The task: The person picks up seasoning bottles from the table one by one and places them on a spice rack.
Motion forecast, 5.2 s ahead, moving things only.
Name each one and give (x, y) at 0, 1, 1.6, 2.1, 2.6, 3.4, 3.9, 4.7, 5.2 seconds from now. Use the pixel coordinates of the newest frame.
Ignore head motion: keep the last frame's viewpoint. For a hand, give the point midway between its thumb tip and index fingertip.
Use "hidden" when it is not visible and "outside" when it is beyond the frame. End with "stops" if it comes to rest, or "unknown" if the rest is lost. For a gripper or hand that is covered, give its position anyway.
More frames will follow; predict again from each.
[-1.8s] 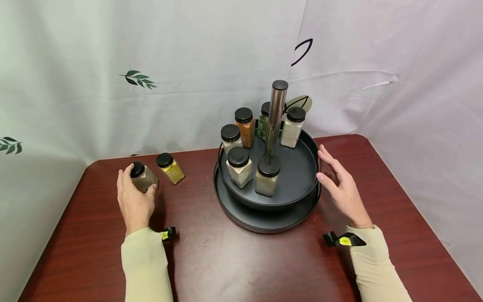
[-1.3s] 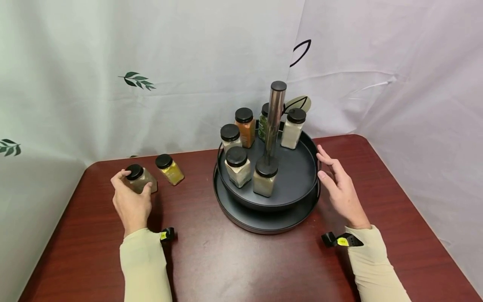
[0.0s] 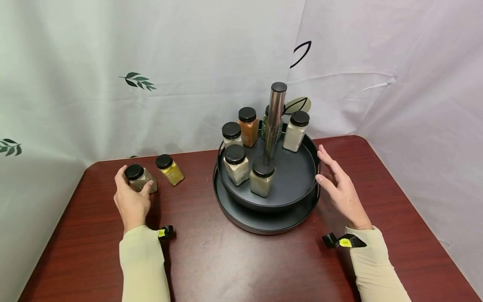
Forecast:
grey-brown seasoning bottle with black lid: (141, 180) (139, 182) (132, 174) (139, 172) (164, 175) (217, 185) (254, 185) (289, 174) (291, 172)
left hand: (129, 174) (127, 177) (121, 166) (128, 164) (154, 169) (211, 179) (252, 179) (290, 167) (292, 167)

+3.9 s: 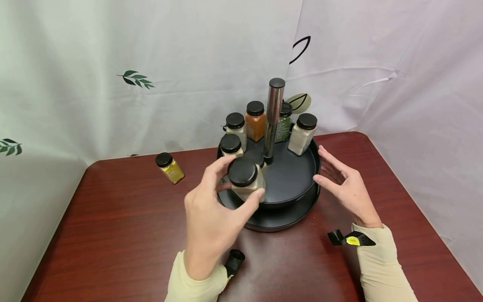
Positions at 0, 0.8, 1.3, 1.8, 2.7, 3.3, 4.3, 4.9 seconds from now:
grey-brown seasoning bottle with black lid: (247, 180) (284, 172) (288, 170) (288, 169) (283, 172) stops
left hand: (245, 174) (286, 165) (289, 165) (289, 161) (250, 168) (183, 160) (154, 161) (157, 165)

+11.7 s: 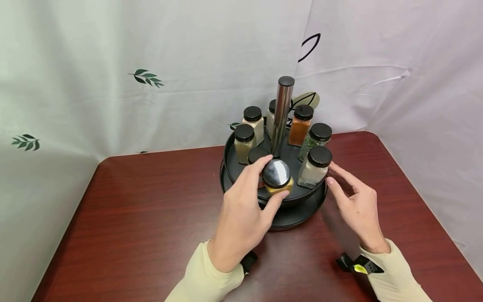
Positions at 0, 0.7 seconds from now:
yellow seasoning bottle with black lid: (278, 178) (287, 175)
left hand: (277, 175) (287, 171)

